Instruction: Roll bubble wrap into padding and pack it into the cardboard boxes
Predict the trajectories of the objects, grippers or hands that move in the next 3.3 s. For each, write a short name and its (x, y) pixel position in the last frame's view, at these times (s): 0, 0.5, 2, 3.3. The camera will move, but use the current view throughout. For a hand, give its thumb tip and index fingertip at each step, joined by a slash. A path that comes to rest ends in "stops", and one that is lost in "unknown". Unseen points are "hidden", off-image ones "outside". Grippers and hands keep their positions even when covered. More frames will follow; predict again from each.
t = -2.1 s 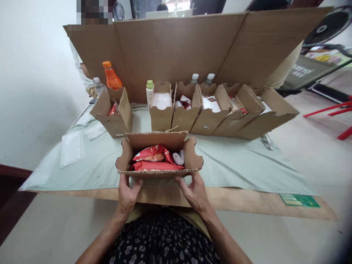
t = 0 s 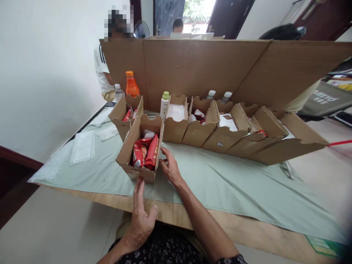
open cardboard box with red snack packets and barcode: (142, 150) (144, 139) (155, 117) (155, 117)
left hand: (151, 201)/(143, 181) (149, 183)/(143, 164) (163, 146)/(162, 140) (144, 135)/(144, 126)
right hand: (160, 161)/(159, 147) (161, 161)/(158, 151) (161, 163)/(156, 160) (160, 163)/(156, 161)

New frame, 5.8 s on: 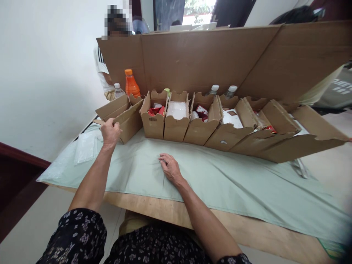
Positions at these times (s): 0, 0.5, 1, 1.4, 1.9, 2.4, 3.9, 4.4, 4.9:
open cardboard box with red and pink snack packets: (122, 117) (114, 136) (111, 153) (135, 161) (145, 170) (158, 177) (132, 158) (114, 136) (133, 112)
left hand: (117, 123)/(119, 124) (107, 148)/(109, 146) (93, 174)/(95, 175) (107, 184)/(112, 181) (120, 194)/(124, 192) (128, 198)/(133, 196) unknown
right hand: (161, 162)/(157, 161) (161, 162)/(156, 161) (162, 156)/(158, 154) (173, 158)/(165, 155) (186, 174)/(177, 164) (199, 188)/(192, 178) (163, 148)/(155, 147) (135, 133)/(137, 127) (140, 143)/(139, 142)

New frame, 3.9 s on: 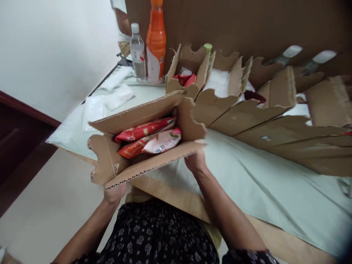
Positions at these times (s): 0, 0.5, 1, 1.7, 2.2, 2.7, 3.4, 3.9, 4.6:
open cardboard box with red and pink snack packets: (149, 139) (128, 107) (155, 76) (152, 81) stops
bubble wrap sheet: (118, 97) (118, 97) (118, 97) (118, 94) (143, 152) (170, 161) (185, 162) (191, 163) (191, 191)
right hand: (188, 133)/(176, 130) (155, 108)/(155, 100) (158, 121)/(155, 119) (157, 123)/(154, 123) (148, 150)/(149, 129) (189, 169)/(189, 163) (225, 177)/(223, 170) (227, 168)/(219, 164) (195, 225)/(187, 208)

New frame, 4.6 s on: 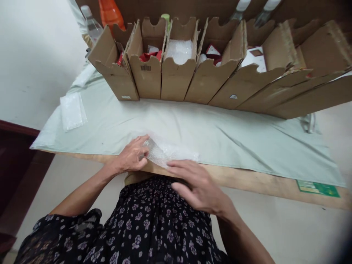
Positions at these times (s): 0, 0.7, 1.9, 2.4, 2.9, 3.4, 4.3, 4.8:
bubble wrap sheet: (168, 153) (167, 141) (169, 139) (171, 139) (169, 137) (165, 136) (167, 136) (164, 142)
left hand: (142, 158)/(144, 159) (143, 151)/(144, 152) (155, 144)/(160, 142) (146, 139)/(152, 140) (153, 156)/(167, 149) (153, 151)/(156, 142) (157, 143)/(160, 141) (158, 142)/(159, 135)
right hand: (174, 177)/(165, 166) (181, 173)/(181, 153) (182, 151)/(179, 146) (195, 154)/(188, 152) (166, 164)/(162, 166) (174, 151)/(176, 138) (167, 153)/(165, 148) (168, 151)/(167, 146)

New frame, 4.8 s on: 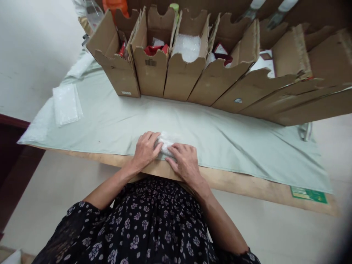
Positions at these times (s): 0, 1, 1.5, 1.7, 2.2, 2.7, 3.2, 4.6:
open cardboard box with red and pink snack packets: (117, 55) (117, 55) (120, 56) (118, 54) (119, 58) (119, 58) (119, 58) (138, 109)
bubble wrap sheet: (167, 144) (155, 60) (124, 60) hidden hidden hidden hidden (159, 105)
left hand: (159, 143)/(160, 136) (112, 65)/(109, 47) (115, 73)/(119, 73) (112, 78)/(111, 64) (137, 135)/(140, 125) (147, 144)/(149, 134) (103, 89)/(90, 64) (96, 115)/(112, 107)
right hand: (169, 153)/(168, 148) (167, 48)/(171, 48) (124, 54)/(124, 55) (127, 66)/(126, 61) (274, 108)/(269, 109) (244, 170)/(243, 161) (246, 175)/(245, 166) unknown

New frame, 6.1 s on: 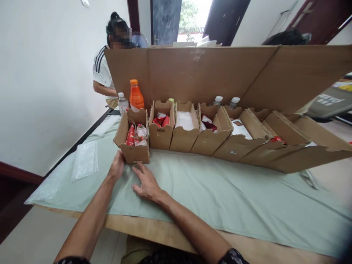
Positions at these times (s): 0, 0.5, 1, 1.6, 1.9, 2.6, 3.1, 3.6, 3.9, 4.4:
open cardboard box with red and pink snack packets: (134, 137) (137, 127) (133, 125) stops
left hand: (122, 148)/(128, 147) (134, 145)/(132, 142) (147, 164)/(148, 159) (148, 165)/(148, 165) (147, 166)/(148, 165) (148, 175)/(151, 173) (147, 182)/(149, 180) (147, 182)/(149, 179) (147, 182)/(149, 178) (156, 182)/(159, 178)
right hand: (133, 188)/(131, 169) (141, 183)/(137, 179) (142, 186)/(142, 187) (139, 184)/(141, 185) (142, 190)/(141, 187) (153, 225)/(154, 214) (155, 234)/(157, 223) (158, 240)/(159, 228) (157, 239)/(158, 226) (205, 215)/(201, 201)

